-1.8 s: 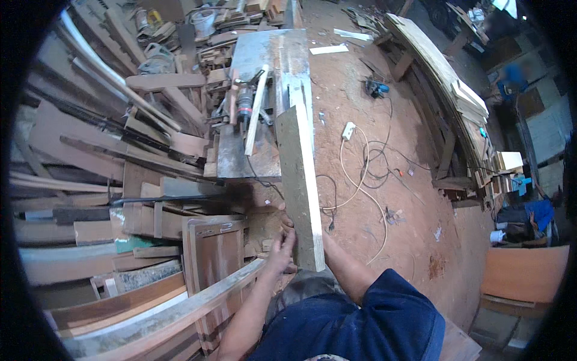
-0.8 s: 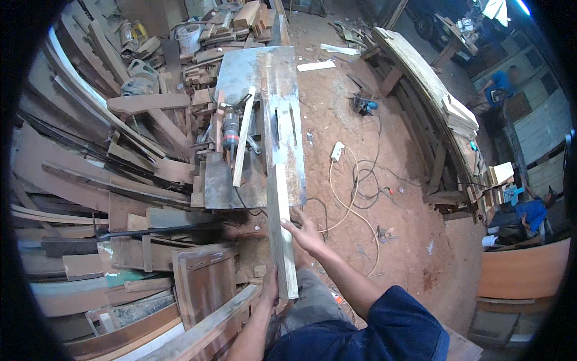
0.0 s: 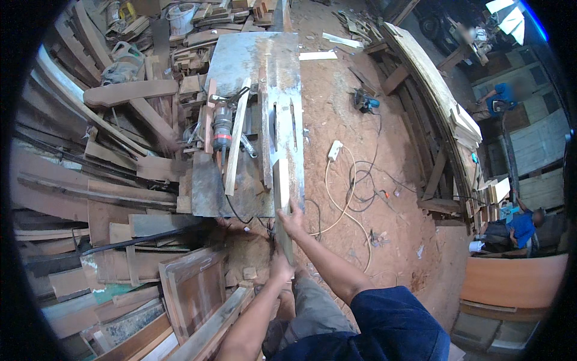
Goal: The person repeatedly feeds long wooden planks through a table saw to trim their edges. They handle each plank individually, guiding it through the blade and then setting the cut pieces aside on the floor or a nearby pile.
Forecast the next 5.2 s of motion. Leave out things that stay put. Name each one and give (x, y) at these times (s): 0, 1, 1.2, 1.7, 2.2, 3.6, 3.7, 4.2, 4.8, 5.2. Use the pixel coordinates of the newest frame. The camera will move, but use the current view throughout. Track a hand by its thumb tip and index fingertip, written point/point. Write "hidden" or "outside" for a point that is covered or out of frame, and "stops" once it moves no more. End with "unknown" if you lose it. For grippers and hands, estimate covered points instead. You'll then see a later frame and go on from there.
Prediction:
wide wooden plank: (282, 212) (275, 192) (274, 188) (277, 181) (275, 174) (273, 153) (272, 153) (268, 149) (272, 144) (272, 140)
left hand: (297, 263)/(279, 245) (281, 226)/(274, 231) (282, 222)/(274, 229) (281, 215)/(273, 221) (279, 210)/(271, 216) (276, 185)/(262, 171) (277, 184)/(265, 166) (270, 180)/(265, 160) (276, 174)/(268, 155) (277, 168)/(269, 150)
right hand: (279, 211)/(289, 196) (277, 184)/(280, 176) (278, 180)/(280, 173) (278, 173)/(282, 165) (277, 175)/(280, 168) (275, 166)/(278, 160) (274, 165)/(277, 159) (277, 171)/(274, 172) (274, 200)/(277, 194) (274, 194)/(277, 188)

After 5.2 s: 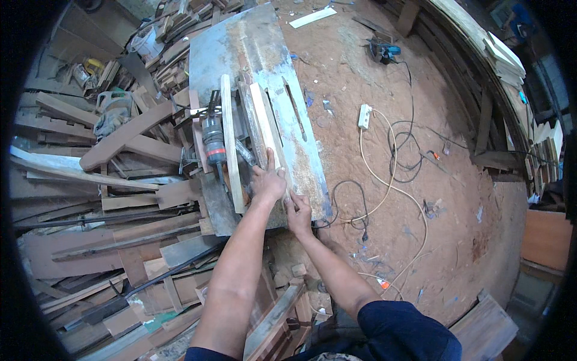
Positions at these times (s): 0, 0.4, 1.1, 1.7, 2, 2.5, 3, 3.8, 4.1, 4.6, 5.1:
wide wooden plank: (268, 137) (266, 129) (265, 120) (261, 113) (262, 108) (258, 107) (258, 105) (255, 100) (257, 96) (249, 103) (254, 92)
long narrow wooden stick: (230, 144) (230, 144) (230, 144) (230, 144) (230, 139) (256, 196) (314, 238) (297, 222) (296, 217) stops
left hand: (282, 170)/(267, 150) (279, 164)/(264, 144) (281, 164)/(268, 147) (278, 154)/(264, 137) (278, 150)/(264, 132) (272, 144)/(259, 128) (270, 138)/(258, 121) (282, 263)/(300, 253) (275, 338)/(300, 325) (280, 296)/(284, 287) (304, 218)/(275, 197)
right hand: (287, 200)/(291, 192) (285, 194)/(289, 185) (282, 181)/(283, 171) (284, 176)/(286, 168) (227, 204)/(240, 185) (275, 260)/(281, 237) (343, 313)/(346, 291) (331, 299)/(332, 279) (330, 298)/(332, 280) (329, 294)/(331, 274) (323, 281)/(324, 258)

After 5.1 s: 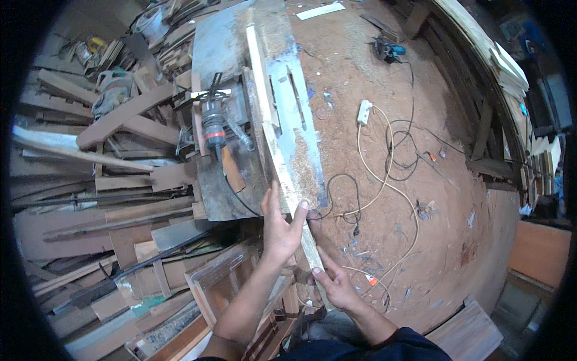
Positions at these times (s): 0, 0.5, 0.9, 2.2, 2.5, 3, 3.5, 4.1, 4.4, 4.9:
wide wooden plank: (260, 77) (254, 71) (255, 48) (288, 78) (294, 192) (285, 207) (285, 187) (281, 174) (280, 166) (277, 158)
long narrow wooden stick: (294, 203) (290, 193) (279, 165) (307, 142) stops
left hand: (299, 205)/(272, 183) (301, 197)/(273, 175) (290, 169)/(266, 146) (239, 76)/(245, 85) (251, 188)/(273, 202) (294, 241)/(295, 237) (299, 228)/(291, 223) (298, 219)/(290, 217) (298, 214)/(291, 216) (294, 205)/(286, 209)
right hand: (314, 270)/(317, 247) (308, 257)/(310, 233) (296, 226)/(298, 207) (324, 148)/(344, 114) (328, 240)/(333, 213) (286, 206)/(292, 194) (286, 186)/(290, 176) (284, 177)/(288, 168) (284, 170)/(287, 162) (280, 162)/(283, 154)

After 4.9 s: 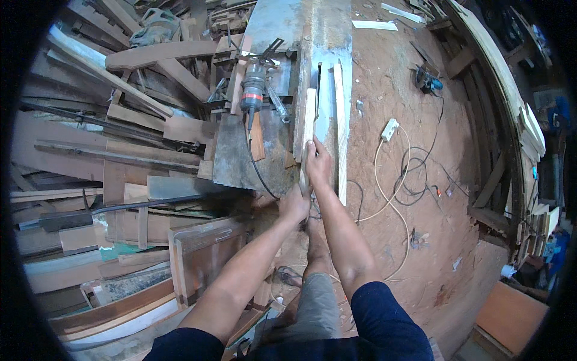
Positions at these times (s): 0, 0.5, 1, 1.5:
long narrow wooden stick: (342, 131) (342, 126) (325, 271) (300, 278)
left hand: (309, 189)/(299, 192) (307, 178)/(297, 181) (309, 168)/(298, 167) (305, 163)/(292, 164)
right hand: (311, 142)/(315, 136) (336, 176)/(349, 166) (318, 335)/(322, 322) (297, 339)/(304, 326)

